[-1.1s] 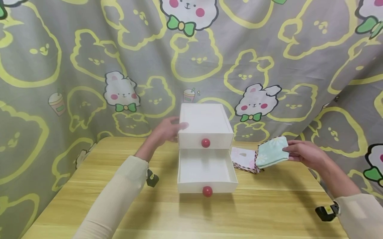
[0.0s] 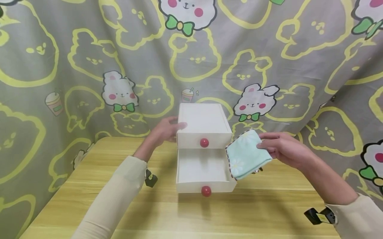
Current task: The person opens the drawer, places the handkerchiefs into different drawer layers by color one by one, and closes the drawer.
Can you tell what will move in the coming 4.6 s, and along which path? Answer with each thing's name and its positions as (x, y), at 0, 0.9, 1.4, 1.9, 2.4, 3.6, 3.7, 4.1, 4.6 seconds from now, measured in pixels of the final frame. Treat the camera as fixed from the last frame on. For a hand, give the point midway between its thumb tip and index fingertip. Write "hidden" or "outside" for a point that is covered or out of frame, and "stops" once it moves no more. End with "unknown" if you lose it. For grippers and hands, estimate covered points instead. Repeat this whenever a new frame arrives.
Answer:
mint green folded handkerchief: (247, 155) (227, 154) (221, 161) (215, 163) (213, 165) (205, 165) (205, 165) (208, 167) (212, 163)
right hand: (255, 143) (234, 146) (227, 154) (219, 156) (222, 160) (215, 160) stops

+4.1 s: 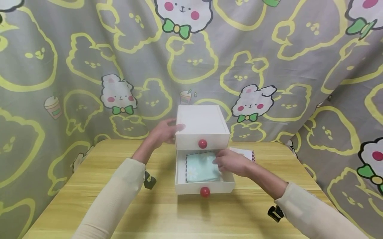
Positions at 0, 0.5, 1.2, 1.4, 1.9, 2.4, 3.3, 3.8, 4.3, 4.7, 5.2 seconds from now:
white drawer with red knob: (205, 185) (205, 185) (205, 185) (205, 185) (205, 184) (204, 178) (202, 165) (202, 159) stops
right hand: (214, 162) (212, 162) (209, 190) (211, 200) (209, 200) (203, 187) (201, 173) (200, 163) (200, 159) (200, 159) (205, 170)

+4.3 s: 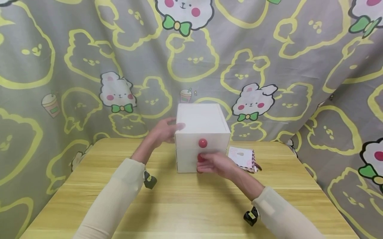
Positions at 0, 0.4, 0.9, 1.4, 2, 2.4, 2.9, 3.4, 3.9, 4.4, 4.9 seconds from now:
white drawer with red knob: (197, 167) (197, 167) (197, 167) (197, 167) (200, 168) (200, 169) (200, 180) (201, 189) (201, 195) stops
right hand: (200, 159) (200, 159) (205, 169) (201, 169) (199, 170) (199, 173) (199, 187) (199, 200) (200, 209) (204, 212) (217, 187)

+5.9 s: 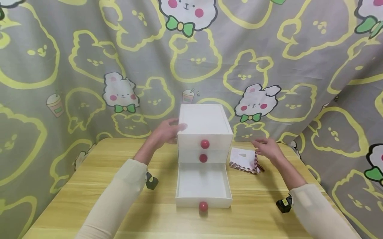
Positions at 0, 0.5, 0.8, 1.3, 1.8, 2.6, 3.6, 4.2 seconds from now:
right hand: (256, 141) (261, 151) (260, 155) (254, 164) (255, 165) (257, 166) (257, 162) (255, 153)

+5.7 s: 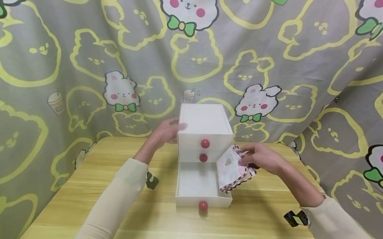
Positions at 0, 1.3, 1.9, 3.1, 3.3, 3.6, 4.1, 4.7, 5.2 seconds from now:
pale pink folded handkerchief: (233, 169) (216, 176) (208, 178) (200, 180) stops
right hand: (238, 158) (222, 168) (214, 174) (210, 177) (210, 175) (213, 175) (212, 178) (214, 175) (212, 172)

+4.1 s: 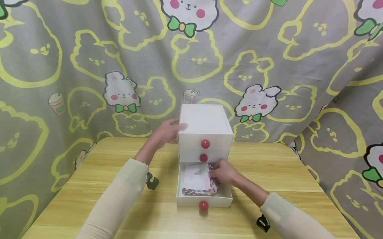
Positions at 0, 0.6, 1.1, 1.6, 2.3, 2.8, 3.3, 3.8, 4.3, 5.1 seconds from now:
white drawer with red knob: (204, 199) (204, 199) (204, 199) (204, 199) (204, 199) (204, 199) (203, 196) (204, 188) (203, 185) (203, 171)
right hand: (213, 178) (215, 175) (213, 172) (207, 180) (208, 208) (205, 210) (202, 206) (201, 196) (201, 194) (200, 177)

